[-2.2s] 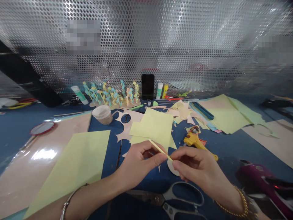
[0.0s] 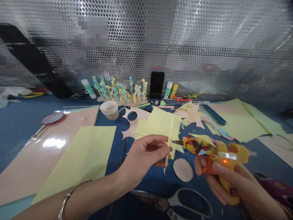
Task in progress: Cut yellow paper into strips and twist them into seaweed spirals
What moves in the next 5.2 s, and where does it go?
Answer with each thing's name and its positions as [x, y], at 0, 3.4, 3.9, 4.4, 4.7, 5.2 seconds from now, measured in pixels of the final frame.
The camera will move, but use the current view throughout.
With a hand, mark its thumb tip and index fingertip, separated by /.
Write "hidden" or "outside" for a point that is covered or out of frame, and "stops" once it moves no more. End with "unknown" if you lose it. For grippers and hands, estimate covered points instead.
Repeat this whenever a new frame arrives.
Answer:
yellow paper stick with thin strip: [169, 142] [169, 143] [170, 144] [169, 143] [169, 144] [183, 155]
yellow hot glue gun: [217, 156] [224, 173] [227, 157] [230, 147] [231, 142] [218, 152]
left hand: [172, 147]/[169, 142] [172, 149]/[170, 142] [172, 149]/[170, 143] [171, 148]/[170, 141] [172, 147]/[172, 140] [185, 160]/[180, 150]
right hand: [207, 160]/[198, 172] [205, 176]/[196, 163] unknown

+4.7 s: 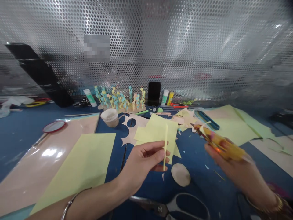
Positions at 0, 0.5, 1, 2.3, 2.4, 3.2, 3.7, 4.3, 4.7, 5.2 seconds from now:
yellow paper stick with thin strip: [165, 148] [176, 157] [183, 156] [179, 158] [179, 159] [164, 138] [164, 140] stops
yellow hot glue gun: [223, 145] [216, 160] hidden hidden hidden [214, 149] stops
left hand: [167, 151]/[168, 144] [178, 161]/[174, 153] [179, 150]/[180, 161] [179, 161]/[182, 167] [181, 167]/[181, 171] [168, 142]/[169, 146] [168, 144]/[169, 149] [167, 144]/[168, 145] [166, 143]/[168, 144] [164, 143]/[167, 144]
right hand: [210, 153]/[206, 147] [204, 147]/[201, 142] [194, 131]/[183, 134] [182, 140]/[184, 150] [182, 139]/[182, 148] [171, 164]/[175, 162] [172, 165]/[174, 165] [172, 162]/[172, 163] [171, 162]/[170, 161] [171, 159]/[170, 160]

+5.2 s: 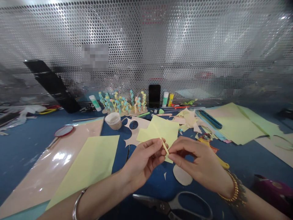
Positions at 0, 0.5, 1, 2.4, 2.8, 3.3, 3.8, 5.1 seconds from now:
left hand: [163, 142]/[165, 143] [164, 142]/[165, 142] [165, 143]/[167, 145] [169, 147]/[168, 147] [164, 142]/[163, 143] [165, 142]/[163, 144] stops
right hand: [170, 156]/[169, 157] [170, 156]/[169, 158] [169, 160]/[171, 160] [167, 158]/[174, 158] [169, 150]/[167, 149] [170, 151]/[168, 150] stops

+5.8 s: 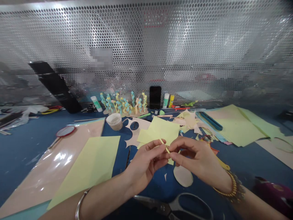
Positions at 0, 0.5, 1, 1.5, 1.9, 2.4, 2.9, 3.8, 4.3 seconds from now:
yellow paper stick with thin strip: [164, 144] [164, 145] [164, 145] [164, 145] [164, 145] [164, 145] [164, 144] [146, 130] [152, 147]
left hand: [165, 146]/[165, 142] [165, 146]/[166, 143] [165, 146]/[166, 143] [165, 146]/[165, 144] [165, 146]/[166, 143] [165, 146]/[166, 143] [165, 147]/[165, 143] [149, 135]/[149, 133] [154, 151]/[153, 154]
right hand: [170, 154]/[169, 152] [170, 153]/[169, 152] [170, 154]/[169, 153] [170, 153]/[169, 153] [170, 154]/[169, 153] [170, 154]/[169, 153] [170, 154]/[169, 154] [208, 153]/[214, 153] unknown

